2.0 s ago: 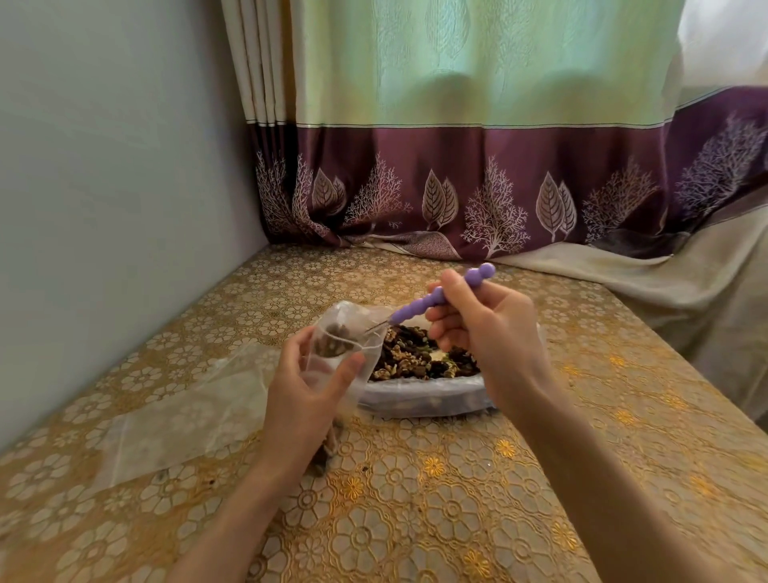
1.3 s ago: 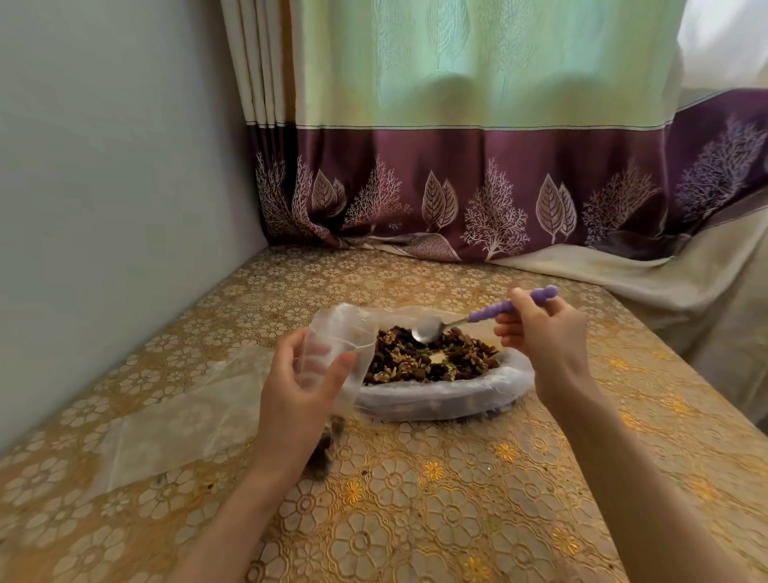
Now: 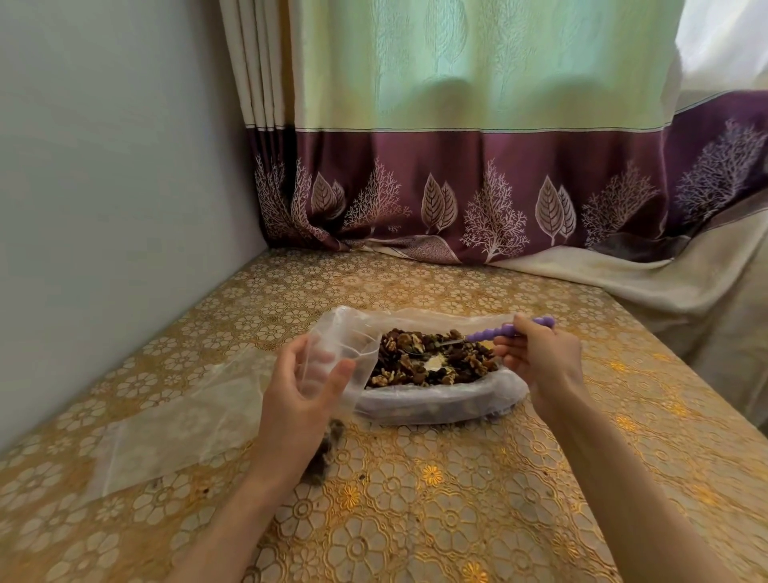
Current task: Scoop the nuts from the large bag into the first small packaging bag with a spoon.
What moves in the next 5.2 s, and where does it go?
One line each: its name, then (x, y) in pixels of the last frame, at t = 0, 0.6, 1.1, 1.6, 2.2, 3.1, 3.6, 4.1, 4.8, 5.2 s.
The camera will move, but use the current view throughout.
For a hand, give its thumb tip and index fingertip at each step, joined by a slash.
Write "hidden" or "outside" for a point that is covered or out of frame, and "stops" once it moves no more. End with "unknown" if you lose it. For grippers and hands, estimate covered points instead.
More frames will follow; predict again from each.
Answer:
metal spoon with purple beaded handle: (480, 337) (409, 313) (461, 287) (474, 334) (468, 349) (423, 306) (410, 305) (481, 335) (463, 347) (466, 332)
right hand: (516, 318)/(498, 332) (446, 280)/(431, 307) (503, 261)/(485, 283) (489, 303)/(475, 327) (502, 329)/(488, 340) (467, 272)/(449, 297) (448, 281)/(430, 295) (507, 303)/(494, 321) (494, 328)/(481, 340) (503, 312)/(486, 327)

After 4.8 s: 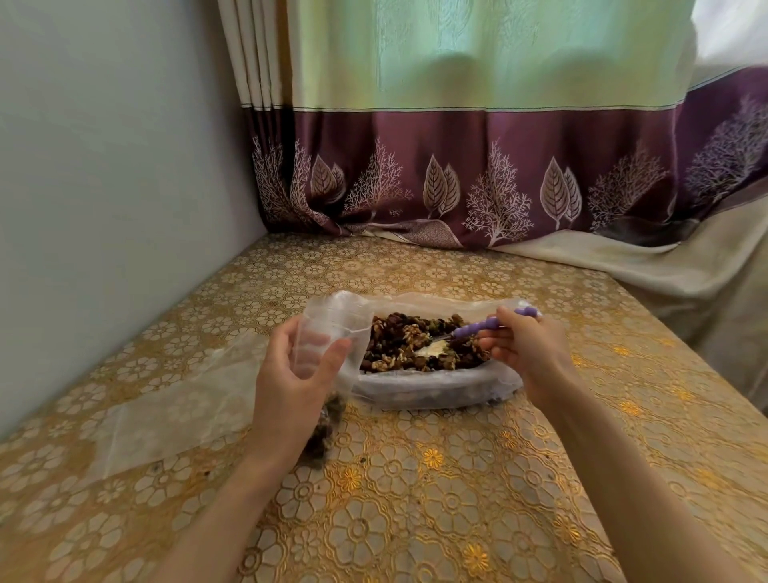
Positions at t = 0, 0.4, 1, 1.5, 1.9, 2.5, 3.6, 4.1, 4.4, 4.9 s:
metal spoon with purple beaded handle: (466, 331) (468, 316) (412, 292) (408, 288) (468, 300) (449, 332) (428, 279) (447, 272) (490, 308) (464, 325)
right hand: (497, 312)/(483, 324) (506, 295)/(489, 310) (456, 257)/(437, 291) (449, 267)/(430, 272) (510, 265)/(491, 292) (475, 317)/(455, 338) (478, 260)/(457, 277) (491, 249)/(473, 263) (523, 270)/(509, 296) (481, 305)/(465, 320)

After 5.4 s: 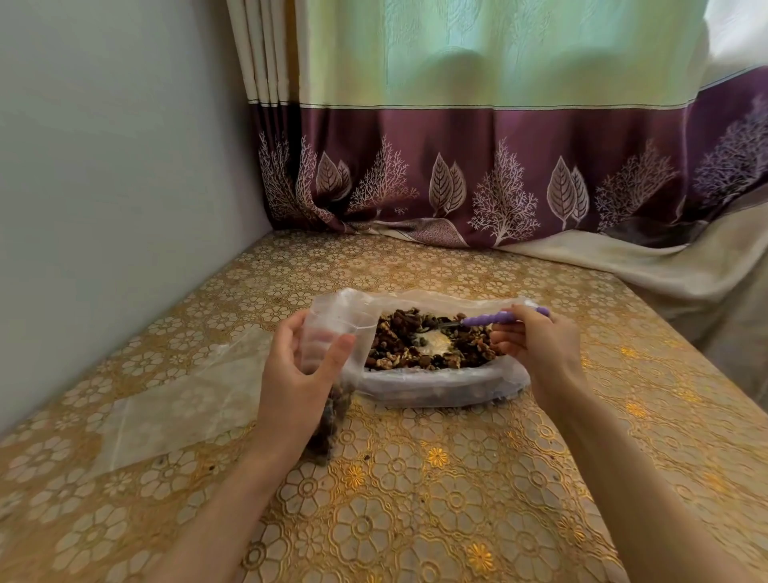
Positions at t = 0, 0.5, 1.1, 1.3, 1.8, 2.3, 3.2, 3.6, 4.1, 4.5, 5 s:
metal spoon with purple beaded handle: (475, 321) (449, 278) (432, 277) (472, 293) (500, 320) (484, 332) (482, 329) (470, 274) (411, 292) (475, 297) (498, 324)
right hand: (511, 309)/(495, 316) (502, 259)/(480, 276) (482, 262)/(464, 273) (516, 270)/(500, 286) (533, 296)/(518, 308) (520, 312)/(501, 325) (525, 311)/(503, 326) (525, 255)/(501, 272) (458, 266)/(437, 277) (513, 263)/(494, 285) (533, 299)/(515, 316)

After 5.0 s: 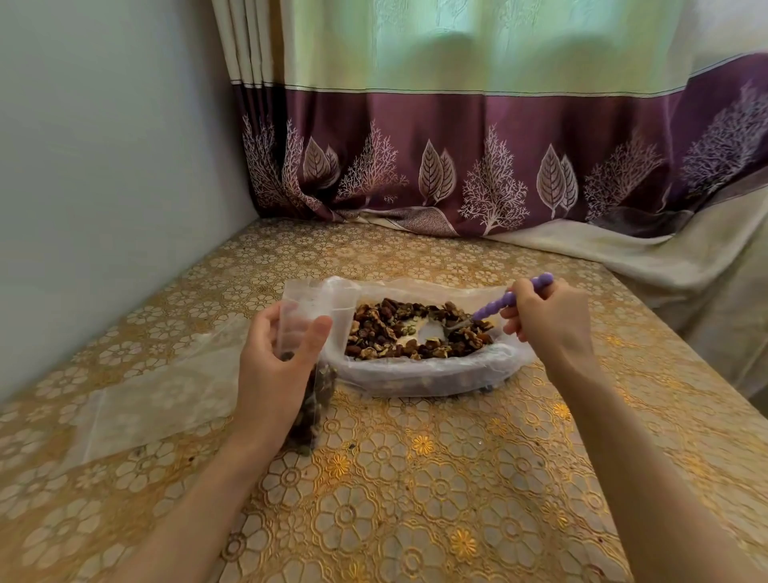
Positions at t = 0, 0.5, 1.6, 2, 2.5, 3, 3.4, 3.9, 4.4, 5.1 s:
metal spoon with purple beaded handle: (485, 311) (476, 322) (438, 250) (360, 282) (482, 302) (451, 325) (436, 327) (447, 292) (361, 282) (429, 258)
small clear zip bag with nuts: (310, 359) (310, 361) (309, 360) (304, 359) (311, 359) (291, 340) (296, 343) (293, 344) (290, 342) (284, 344)
left hand: (329, 322)/(303, 300) (330, 322)/(305, 301) (337, 330)/(304, 299) (338, 330)/(309, 305) (347, 348)/(322, 316) (330, 337)/(305, 300) (332, 356)/(304, 291) (330, 362)/(303, 296) (326, 356)/(306, 308) (321, 349)/(297, 316)
right hand: (520, 287)/(502, 304) (513, 302)/(494, 317) (491, 224)/(468, 242) (402, 233)/(388, 263) (526, 273)/(505, 292) (483, 300)/(466, 322) (468, 307)/(451, 326) (493, 268)/(474, 288) (400, 243)/(384, 272) (470, 224)/(450, 251)

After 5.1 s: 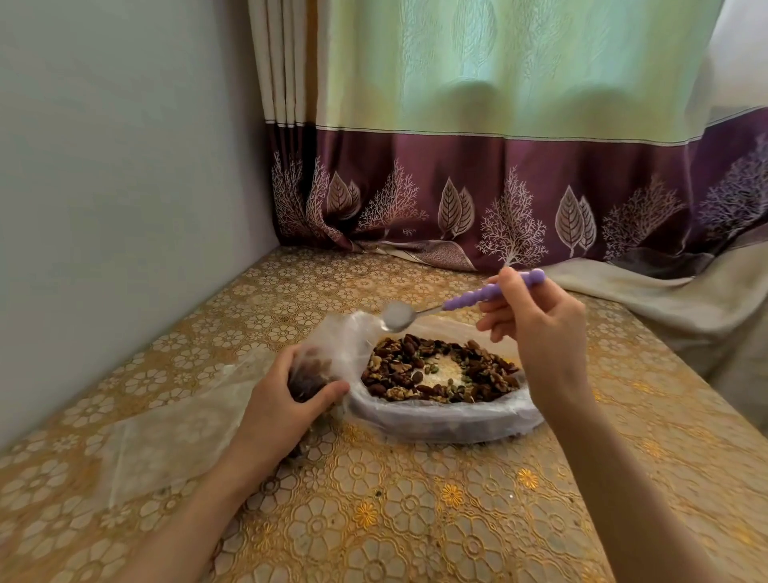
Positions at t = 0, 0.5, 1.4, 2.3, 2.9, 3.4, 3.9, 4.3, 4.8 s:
metal spoon with purple beaded handle: (462, 302) (488, 341) (471, 335) (400, 314) (496, 337) (443, 350) (463, 335) (440, 308) (412, 309)
left hand: (350, 389)/(326, 352) (336, 369)/(313, 340) (352, 390)/(330, 346) (352, 390)/(329, 355) (350, 389)/(330, 348) (351, 388)/(331, 348) (351, 388)/(333, 349) (349, 386)/(328, 345) (348, 385)/(327, 353)
right hand: (504, 272)/(484, 296) (518, 306)/(499, 331) (512, 319)/(493, 330) (438, 290)/(427, 296) (524, 303)/(509, 327) (476, 334)/(456, 352) (505, 317)/(487, 334) (494, 280)/(471, 303) (454, 284)/(441, 292)

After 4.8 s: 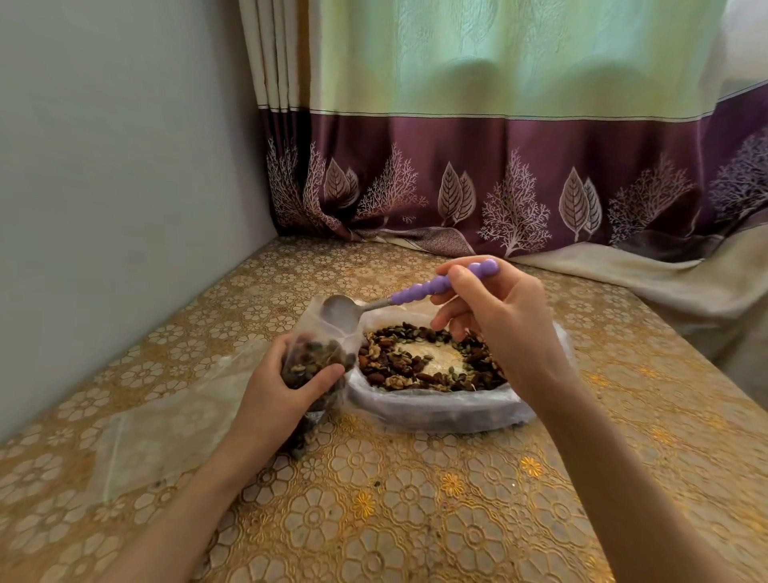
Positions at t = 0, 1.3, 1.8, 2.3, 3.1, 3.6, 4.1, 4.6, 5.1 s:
metal spoon with purple beaded handle: (408, 295) (454, 345) (467, 324) (401, 305) (484, 302) (503, 334) (479, 351) (481, 334) (469, 323)
small clear zip bag with nuts: (312, 369) (312, 370) (315, 371) (318, 371) (314, 371) (316, 369) (317, 369) (317, 371) (347, 384)
left hand: (344, 374)/(323, 342) (339, 370)/(323, 342) (349, 378)/(328, 340) (350, 381)/(326, 339) (347, 379)/(326, 340) (345, 377)/(323, 338) (347, 378)/(324, 338) (348, 379)/(326, 336) (380, 403)/(360, 354)
right hand: (452, 268)/(439, 276) (492, 316)/(475, 336) (509, 305)/(489, 319) (447, 266)/(425, 295) (523, 263)/(505, 287) (543, 295)/(526, 317) (515, 311)/(501, 336) (523, 306)/(509, 324) (528, 284)/(503, 309)

